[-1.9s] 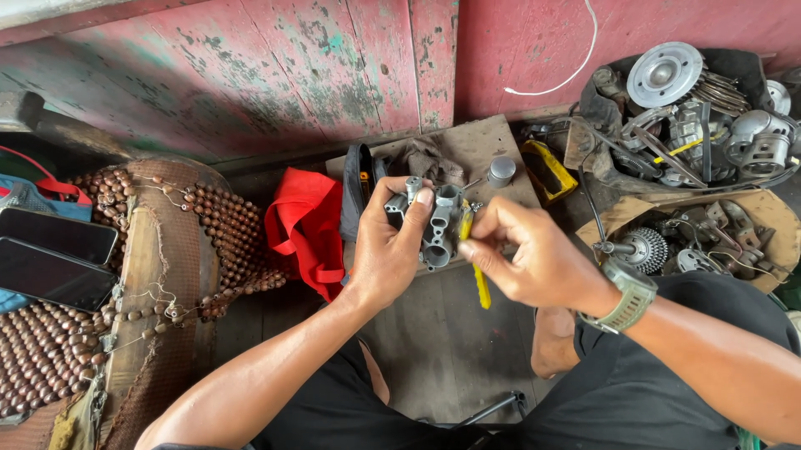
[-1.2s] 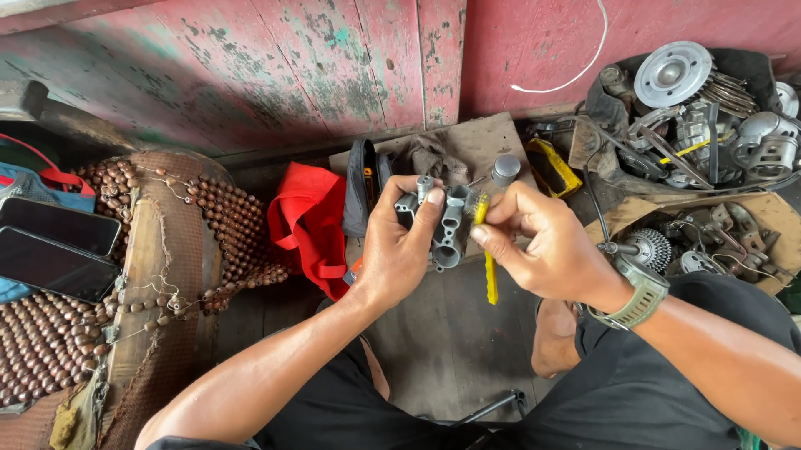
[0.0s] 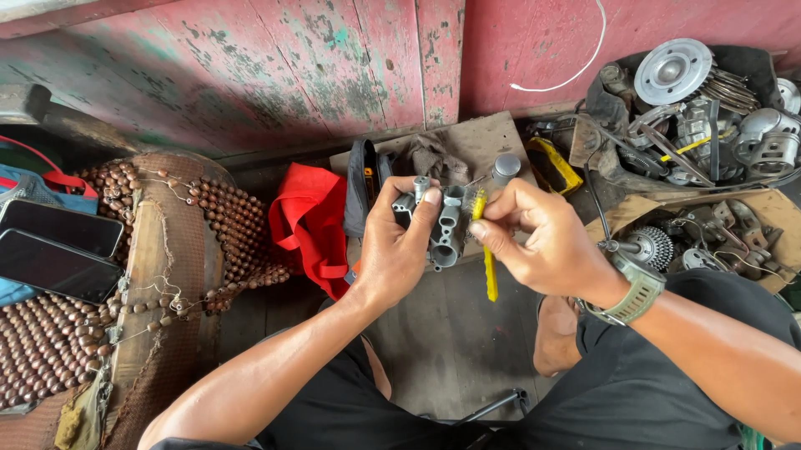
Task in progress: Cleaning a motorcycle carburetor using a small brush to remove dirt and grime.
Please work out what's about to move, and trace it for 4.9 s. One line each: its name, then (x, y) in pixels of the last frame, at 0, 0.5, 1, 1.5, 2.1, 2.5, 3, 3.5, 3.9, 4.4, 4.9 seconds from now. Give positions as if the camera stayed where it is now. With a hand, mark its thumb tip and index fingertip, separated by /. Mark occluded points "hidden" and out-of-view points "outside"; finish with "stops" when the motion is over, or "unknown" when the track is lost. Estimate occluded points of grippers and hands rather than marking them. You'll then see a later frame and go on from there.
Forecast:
small yellow brush: (486, 247) (480, 252) (474, 257) (483, 249) (484, 249) (478, 256) (519, 162) (545, 180) (547, 189) (551, 193) (578, 163)
left hand: (433, 197)/(439, 192) (427, 195)/(435, 190) (425, 193)/(433, 187) (433, 199)/(439, 196) (433, 199)/(438, 194) (427, 193)/(433, 188) (429, 187)/(442, 189) (427, 175)/(447, 191) (434, 180)/(444, 197) (435, 182)/(444, 200) (435, 179)/(449, 208)
right hand: (481, 228)/(489, 222) (472, 241)/(480, 234) (465, 249)/(474, 240) (477, 229)/(486, 225) (480, 231)/(488, 225) (470, 249)/(477, 241) (515, 173)/(525, 163) (508, 195)/(508, 181) (498, 205)/(515, 212) (501, 202)/(518, 214) (532, 172)/(543, 185)

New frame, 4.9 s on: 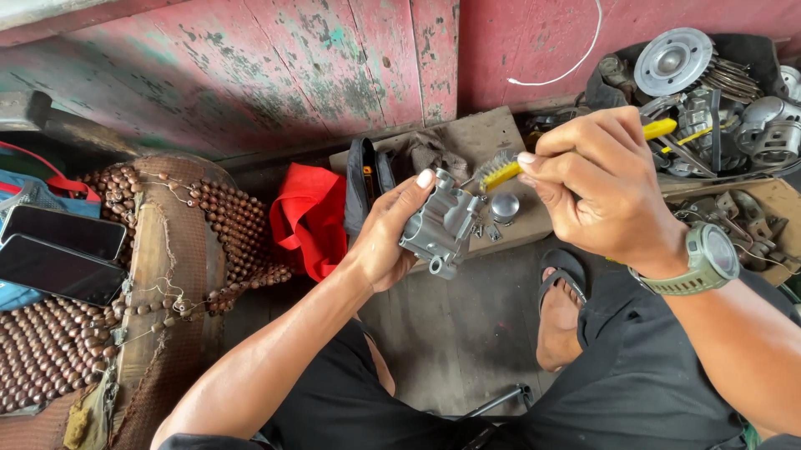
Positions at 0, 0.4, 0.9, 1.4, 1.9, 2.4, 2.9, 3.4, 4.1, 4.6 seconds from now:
small yellow brush: (569, 155) (554, 169) (541, 184) (534, 195) (531, 199) (529, 199) (526, 197) (533, 190) (549, 174) (547, 177)
left hand: (427, 175)/(443, 203) (435, 178)/(431, 205) (445, 185)/(444, 205) (450, 189)/(453, 207) (447, 182)/(448, 204) (448, 183)/(447, 205) (444, 184)/(446, 202) stops
right hand: (523, 165)/(535, 177) (510, 188)/(526, 196) (498, 212)/(521, 226) (499, 222)/(509, 236) (489, 222)/(512, 237) (489, 216)/(501, 228) (483, 214)/(501, 226) (489, 209)/(502, 216) (508, 190)/(516, 199) (503, 193)/(512, 203)

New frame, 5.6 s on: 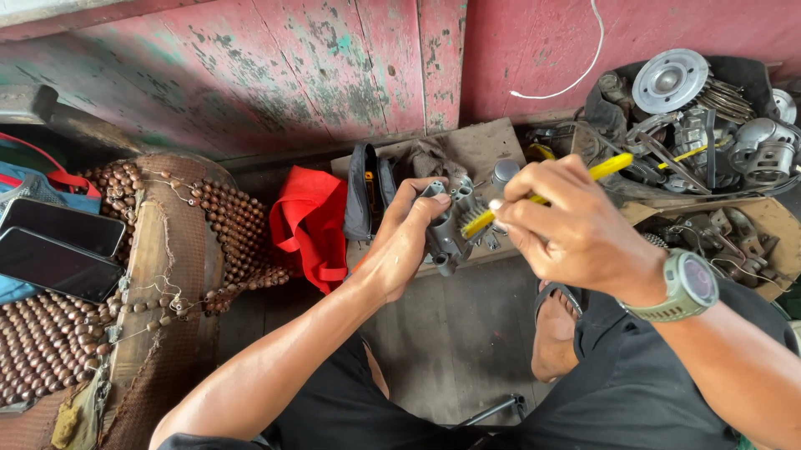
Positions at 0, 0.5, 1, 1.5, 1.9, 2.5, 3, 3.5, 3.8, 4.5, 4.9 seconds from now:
small yellow brush: (542, 198) (554, 185) (555, 184) (546, 189) (511, 219) (519, 207) (522, 193) (497, 223) (496, 225) (525, 202) (519, 216)
left hand: (440, 196)/(451, 189) (442, 191)/(451, 185) (438, 189)/(451, 190) (428, 182)/(456, 186) (431, 180)/(457, 191) (429, 183)/(445, 185) (429, 182)/(444, 186) (433, 180)/(446, 183) stops
right hand: (503, 214)/(504, 219) (509, 199)/(519, 209) (511, 202)/(514, 203) (524, 192)/(531, 171) (498, 220)/(503, 220) (505, 202)/(514, 220) (515, 190)/(523, 208) (493, 220)/(496, 234) (496, 213)/(500, 230) (513, 199)/(522, 213) (503, 207)/(512, 222)

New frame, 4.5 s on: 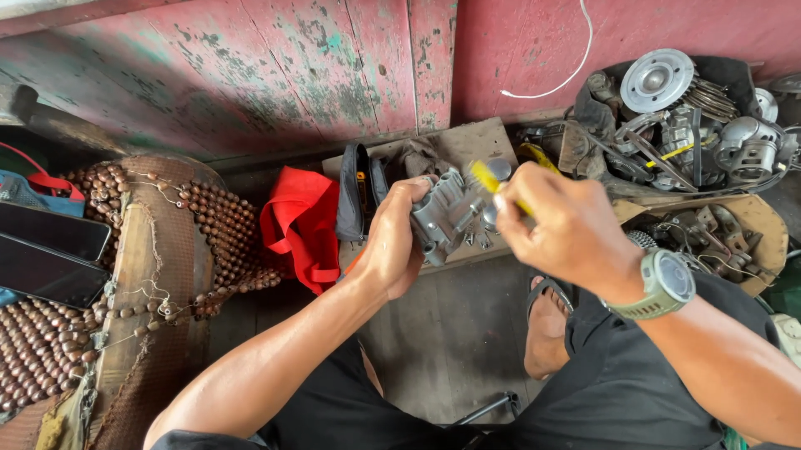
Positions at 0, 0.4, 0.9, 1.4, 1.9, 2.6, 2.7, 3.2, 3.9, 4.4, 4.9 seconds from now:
small yellow brush: (517, 201) (512, 215) (516, 203) (499, 220) (494, 225) (506, 210) (518, 203) (512, 205) (499, 224) (519, 203) (513, 200)
right hand: (505, 198)/(515, 211) (495, 206)/(504, 221) (502, 193)/(511, 209) (488, 212)/(498, 225) (486, 218)/(496, 230) (495, 197)/(508, 213) (505, 190)/(516, 208) (502, 194)/(512, 210) (486, 214)/(500, 235) (508, 191)/(517, 205) (502, 190)/(517, 211)

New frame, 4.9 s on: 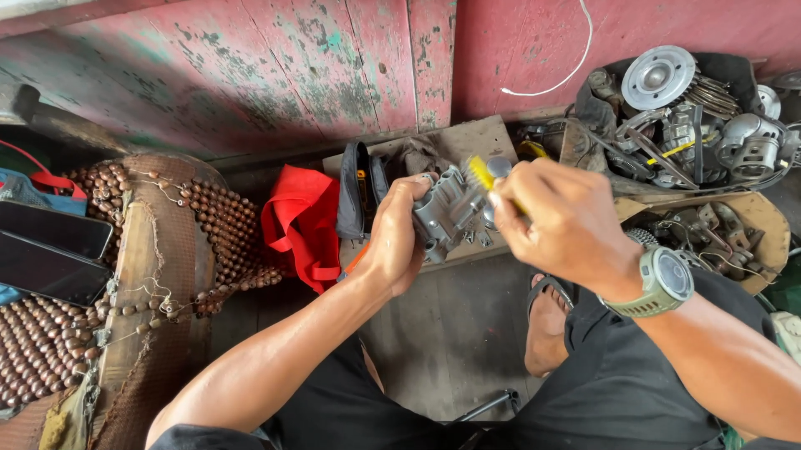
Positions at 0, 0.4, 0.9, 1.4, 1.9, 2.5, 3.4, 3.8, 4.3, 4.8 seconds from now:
grey metal carburetor body: (446, 214) (443, 214) (436, 215) (440, 216) (442, 216) (446, 219) (449, 218) (455, 219) (459, 222) (458, 230)
small yellow brush: (511, 199) (506, 189) (496, 200) (490, 222) (503, 209) (512, 203) (514, 195) (529, 176) (527, 190) (531, 183)
left hand: (426, 180)/(439, 182) (420, 180)/(438, 182) (418, 179)/(436, 180) (422, 178)/(438, 181) (426, 180)/(440, 184) (430, 179)/(445, 182) (437, 180)/(456, 183) (442, 182)/(447, 191) (451, 182)/(446, 194) (446, 188)/(449, 203)
right hand: (500, 189)/(515, 210) (492, 182)/(509, 202) (476, 192)/(490, 213) (472, 211)/(490, 234) (489, 199)/(506, 226) (497, 191)/(507, 215) (485, 209)/(482, 219) (494, 196)/(503, 207) (490, 215)/(502, 232) (496, 205)/(510, 216)

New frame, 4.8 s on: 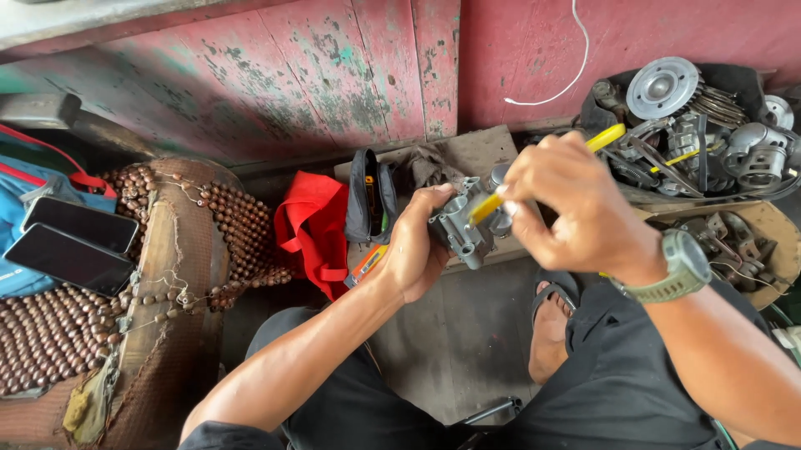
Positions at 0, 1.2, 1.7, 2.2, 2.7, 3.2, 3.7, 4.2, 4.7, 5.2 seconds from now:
grey metal carburetor body: (464, 222) (446, 267) (450, 255) (444, 257) (441, 261) stops
small yellow brush: (542, 176) (517, 218) (537, 194) (517, 225) (533, 216) (542, 212) (527, 224) (524, 230) (534, 227) (536, 229)
left hand: (455, 180)/(456, 196) (402, 250)/(444, 246) (406, 237)/(457, 220) (404, 240)/(455, 224) (401, 239)/(446, 215) (399, 244)/(442, 212) (398, 243)/(443, 217) (397, 241)/(450, 219) (397, 240)/(454, 219) (397, 241)/(456, 225)
right hand: (505, 198)/(519, 209) (483, 241)/(492, 253) (502, 215)/(512, 224) (485, 251)/(496, 257) (500, 240)/(512, 250) (514, 238)/(520, 251) (493, 251)/(506, 261) (487, 257)/(498, 265) (492, 250)/(507, 260) (493, 247)/(506, 260)

